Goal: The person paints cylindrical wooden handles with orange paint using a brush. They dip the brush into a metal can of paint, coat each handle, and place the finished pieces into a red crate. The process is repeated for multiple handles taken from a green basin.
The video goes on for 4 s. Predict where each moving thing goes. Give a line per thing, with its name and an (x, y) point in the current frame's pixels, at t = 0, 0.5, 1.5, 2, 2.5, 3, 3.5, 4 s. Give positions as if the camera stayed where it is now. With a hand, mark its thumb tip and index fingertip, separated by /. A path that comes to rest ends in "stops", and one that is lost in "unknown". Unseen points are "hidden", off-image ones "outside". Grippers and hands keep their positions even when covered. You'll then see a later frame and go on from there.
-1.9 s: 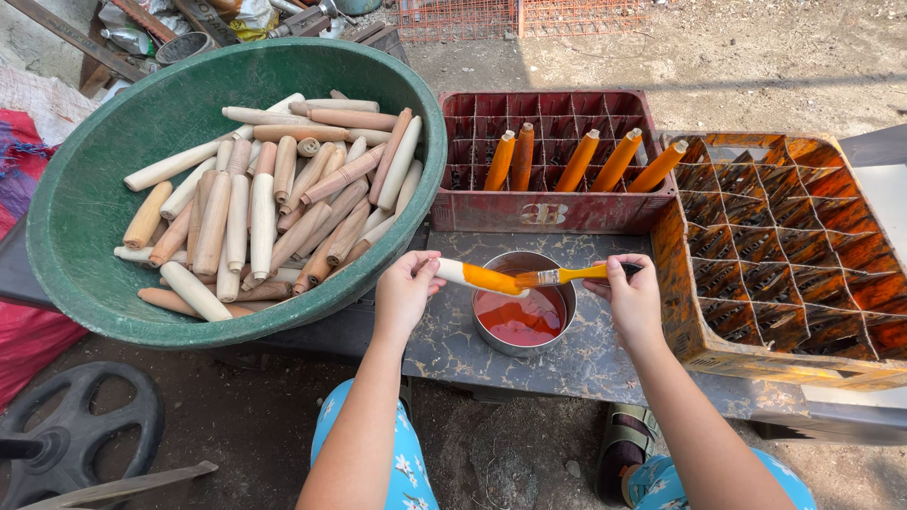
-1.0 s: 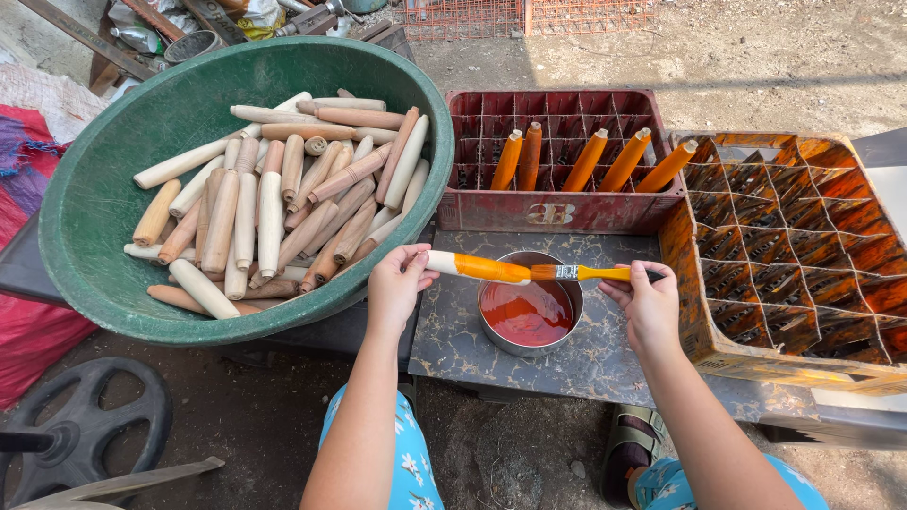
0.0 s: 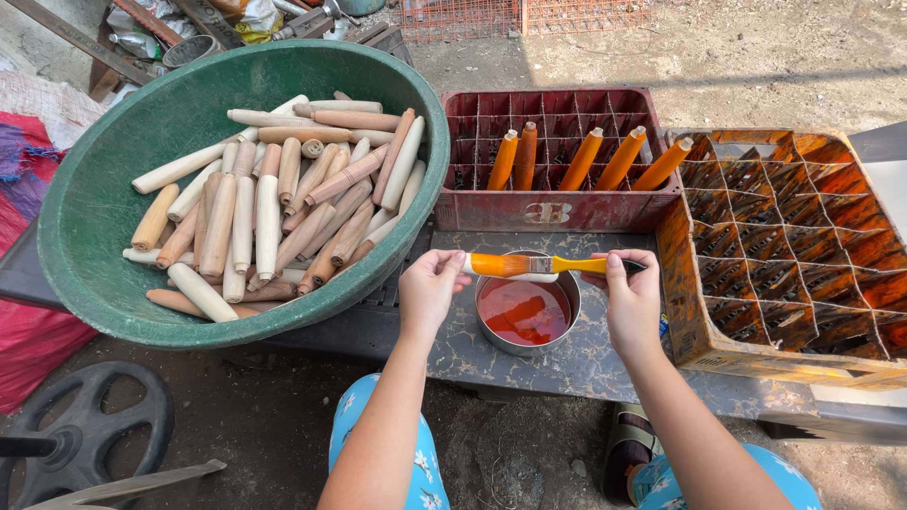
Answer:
yellow-handled paintbrush: (567, 264) (578, 265) (594, 265) (594, 273) (581, 266) (568, 259) (575, 257) (581, 263)
cylindrical wooden handle: (507, 266) (488, 263) (478, 262) (476, 268) (488, 276) (510, 270) (512, 272) (491, 274)
left hand: (461, 254)/(464, 254) (435, 247)/(442, 261) (420, 247)/(428, 261) (421, 250)/(426, 262) (443, 258)/(440, 251) (473, 267)/(473, 256) (479, 271)/(477, 259) (449, 261)/(451, 249)
right hand: (614, 255)/(617, 253) (623, 255)/(625, 252) (638, 256)/(640, 254) (636, 257)/(637, 258) (633, 253)/(631, 254) (626, 253)/(616, 256) (638, 249)/(631, 250) (635, 249)/(634, 252)

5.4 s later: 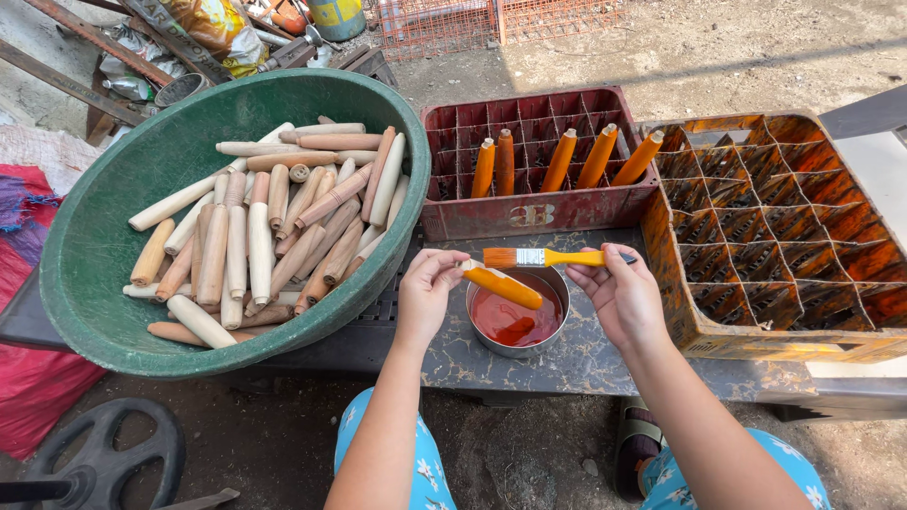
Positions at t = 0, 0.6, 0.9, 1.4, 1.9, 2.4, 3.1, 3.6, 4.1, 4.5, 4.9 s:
yellow-handled paintbrush: (558, 258) (562, 257) (562, 260) (559, 259) (571, 273) (572, 273) (525, 282) (540, 276) (554, 283) (552, 278) (535, 283)
cylindrical wooden handle: (502, 285) (501, 286) (505, 286) (502, 283) (476, 279) (460, 291) (457, 293) (460, 293) (462, 295) (458, 299) (452, 304)
left hand: (461, 268)/(467, 258) (465, 272)/(471, 263) (470, 272)/(474, 264) (470, 273)/(473, 265) (438, 268)/(441, 261) (420, 279)/(430, 272) (408, 279)/(421, 271) (406, 280)/(418, 271) (411, 281)/(423, 272) (408, 283)/(420, 281) (404, 288)/(417, 285)
right hand: (614, 247)/(608, 249) (620, 244)/(614, 246) (615, 243)/(611, 245) (616, 244)/(612, 246) (613, 251)/(615, 253) (594, 253)/(600, 254) (570, 269)/(568, 269) (586, 265)/(586, 266) (571, 270)/(576, 269) (577, 264)/(580, 262) (576, 273)/(568, 276)

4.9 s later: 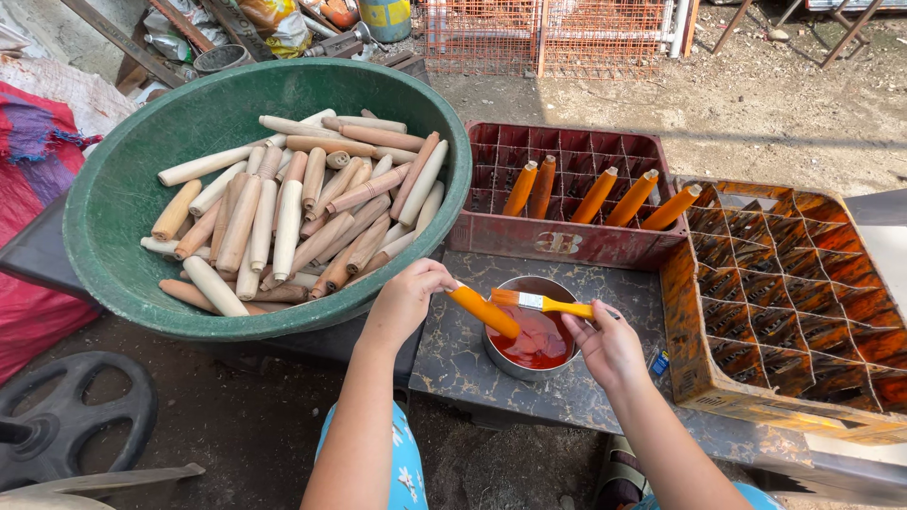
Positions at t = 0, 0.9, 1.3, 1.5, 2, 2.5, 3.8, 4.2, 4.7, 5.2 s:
yellow-handled paintbrush: (557, 305) (566, 314) (569, 311) (574, 312) (576, 313) (587, 312) (585, 289) (620, 273) (599, 294) (563, 291)
cylindrical wooden handle: (483, 310) (485, 303) (483, 303) (484, 301) (484, 303) (492, 309) (524, 301) (532, 285) (539, 280) (508, 309)
left hand: (438, 286)/(453, 285) (437, 281)/(451, 278) (436, 282)/(447, 279) (435, 286)/(445, 279) (439, 285)/(438, 276) (449, 286)/(451, 275) (498, 279)/(500, 271) (535, 253)/(537, 250) (536, 250)/(542, 248) (459, 282)/(481, 277)
right hand: (600, 302)/(590, 304) (599, 297)/(601, 297) (605, 297)/(607, 299) (611, 298)/(613, 301) (614, 300)/(616, 302) (606, 299)/(611, 299) (637, 282)/(638, 281) (682, 273)/(682, 272) (643, 286)/(641, 287) (617, 284)/(609, 285)

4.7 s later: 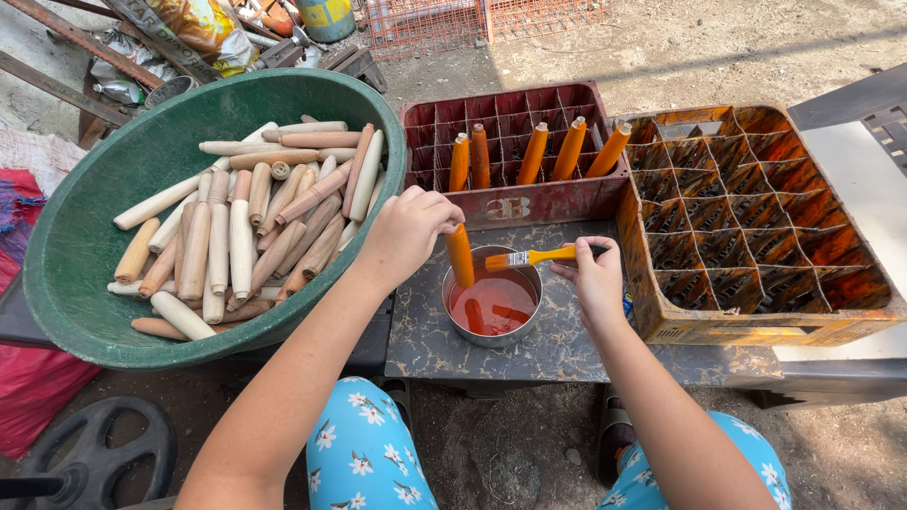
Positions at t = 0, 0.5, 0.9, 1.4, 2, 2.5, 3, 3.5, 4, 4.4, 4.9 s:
yellow-handled paintbrush: (544, 255) (503, 260) (485, 268) (489, 258) (489, 269) (526, 271) (533, 263) (523, 266) (514, 264) (525, 253) (533, 270)
cylindrical wooden handle: (459, 254) (438, 287) (438, 289) (440, 290) (439, 289) (433, 290) (429, 290) (433, 290) (431, 280) (436, 285) (440, 297)
left hand: (451, 225)/(455, 222) (387, 270)/(404, 261) (390, 273)/(395, 269) (390, 277)/(396, 272) (381, 282)/(395, 274) (369, 293)/(376, 284) (369, 303)/(369, 295) (375, 299)/(375, 299) (372, 287)/(368, 298) (378, 284)/(373, 292) (380, 292)/(377, 293)
right hand: (583, 239)/(584, 241) (550, 242)/(547, 245) (528, 249)/(526, 251) (532, 239)/(532, 242) (527, 250)/(528, 252) (551, 252)/(557, 251) (566, 243)/(571, 244) (557, 247)/(560, 247) (546, 248)/(549, 245) (562, 239)/(564, 237) (559, 245)/(565, 245)

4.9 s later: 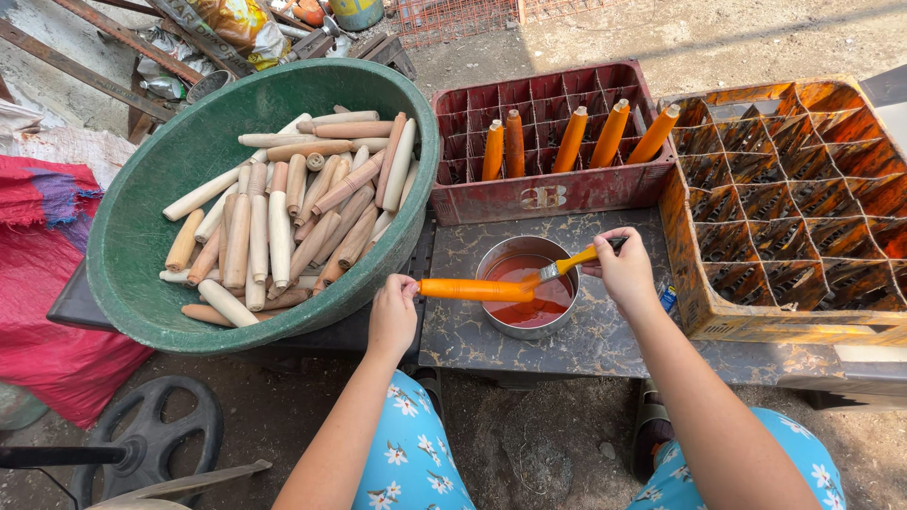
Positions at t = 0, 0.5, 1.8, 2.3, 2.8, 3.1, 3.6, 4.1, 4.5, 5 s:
yellow-handled paintbrush: (570, 262) (556, 270) (570, 241) (585, 216) (588, 226) (598, 226) (582, 223) (593, 212) (580, 219) (572, 252)
cylindrical wooden handle: (473, 289) (477, 297) (508, 254) (516, 239) (523, 231) (518, 242) (525, 252) (521, 243) (524, 244) (519, 221)
left hand: (414, 284)/(410, 285) (416, 296)/(416, 288) (473, 232)/(493, 224) (510, 195)/(492, 191) (508, 181)/(481, 175) (506, 184)/(481, 183) (513, 187)/(487, 186) (504, 182)/(474, 183) (502, 181)/(475, 187) (493, 166)/(465, 177)
right hand: (597, 237)/(604, 236) (584, 242)/(590, 243) (592, 227)/(600, 224) (649, 202)/(646, 200) (639, 211)/(639, 209) (649, 208)/(650, 207) (640, 215)/(636, 216) (659, 208)/(656, 207) (641, 215)/(639, 213) (600, 232)/(605, 229)

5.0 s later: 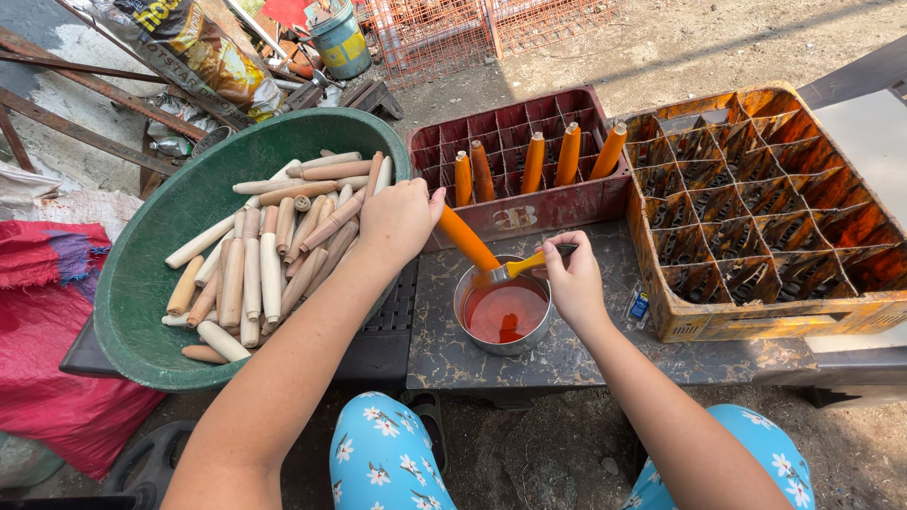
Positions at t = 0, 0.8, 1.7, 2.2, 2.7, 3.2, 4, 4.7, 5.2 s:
cylindrical wooden handle: (466, 239) (433, 162) (432, 192) (420, 186) stops
cylindrical wooden handle: hidden hidden hidden hidden hidden (313, 265) (463, 244) (518, 245) (498, 248)
left hand: (441, 193)/(419, 205) (419, 113)/(396, 103) (427, 155)/(416, 150) (333, 189)/(327, 180) (338, 319)/(323, 306) (310, 258)/(294, 246) (394, 257)/(407, 249) (469, 280)/(476, 263) (481, 248)/(481, 230)
right hand: (546, 245)/(551, 242) (545, 250)/(554, 249) (533, 251)/(541, 250) (525, 256)/(535, 253) (522, 259)/(533, 256) (521, 251)/(532, 250) (531, 249)/(536, 238) (529, 242)/(535, 220) (510, 257)/(516, 232)

